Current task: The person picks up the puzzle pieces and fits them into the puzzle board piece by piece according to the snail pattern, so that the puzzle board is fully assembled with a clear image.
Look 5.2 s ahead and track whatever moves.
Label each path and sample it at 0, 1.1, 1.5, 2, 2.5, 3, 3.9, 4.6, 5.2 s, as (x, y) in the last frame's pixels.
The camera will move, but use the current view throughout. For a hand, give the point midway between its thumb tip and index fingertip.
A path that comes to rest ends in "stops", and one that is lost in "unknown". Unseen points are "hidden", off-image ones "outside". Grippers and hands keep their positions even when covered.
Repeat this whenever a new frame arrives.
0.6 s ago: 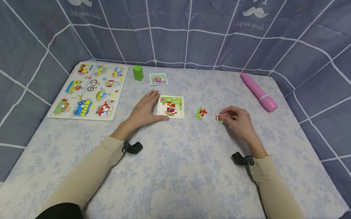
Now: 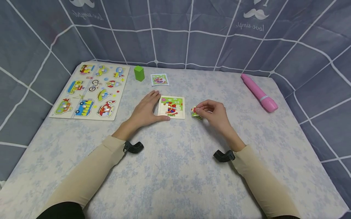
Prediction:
green, red and white puzzle piece: (195, 111) (179, 112) stops
red and green puzzle piece: (204, 112) (204, 112) (204, 112) (204, 112) (204, 112) (204, 111) (203, 111) (189, 105) (166, 103)
right hand: (195, 109) (175, 114) (175, 113) (175, 114) (176, 114) (186, 108) (198, 111) (186, 103) (162, 101)

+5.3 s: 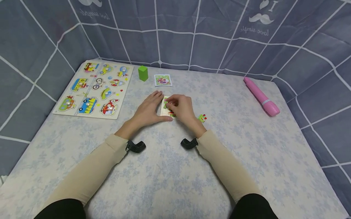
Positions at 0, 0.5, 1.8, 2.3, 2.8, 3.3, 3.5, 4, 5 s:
mostly green puzzle piece: (203, 118) (203, 118) hidden (202, 117) (200, 118) (203, 118) (203, 118) (181, 108) (168, 111)
right hand: (164, 102) (164, 106) (182, 109) (201, 114) (200, 117) (202, 115) (201, 115) (179, 106) (165, 109)

